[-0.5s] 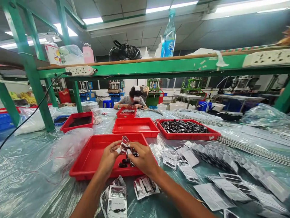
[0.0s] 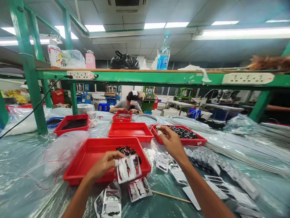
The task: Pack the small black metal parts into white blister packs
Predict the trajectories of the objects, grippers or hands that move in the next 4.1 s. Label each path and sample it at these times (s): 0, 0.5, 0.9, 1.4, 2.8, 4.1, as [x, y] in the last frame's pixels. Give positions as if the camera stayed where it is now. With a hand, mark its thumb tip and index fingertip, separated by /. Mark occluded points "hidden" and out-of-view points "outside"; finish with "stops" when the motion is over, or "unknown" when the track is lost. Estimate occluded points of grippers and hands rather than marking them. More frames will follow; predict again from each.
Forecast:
white blister pack with black parts: [129, 168] [137, 206] [138, 204] [143, 203] [127, 216] outside
bunch of white blister packs: [163, 162] [163, 162] [163, 162] hidden [162, 213] hidden
left hand: [123, 163]/[126, 160] [128, 180]/[130, 181] [130, 215]/[130, 182] outside/[135, 184] outside/[121, 212] outside
right hand: [157, 135]/[154, 130] [176, 166]/[172, 156] [157, 173]/[156, 155] [166, 156]/[161, 146] [166, 211]/[152, 185] unknown

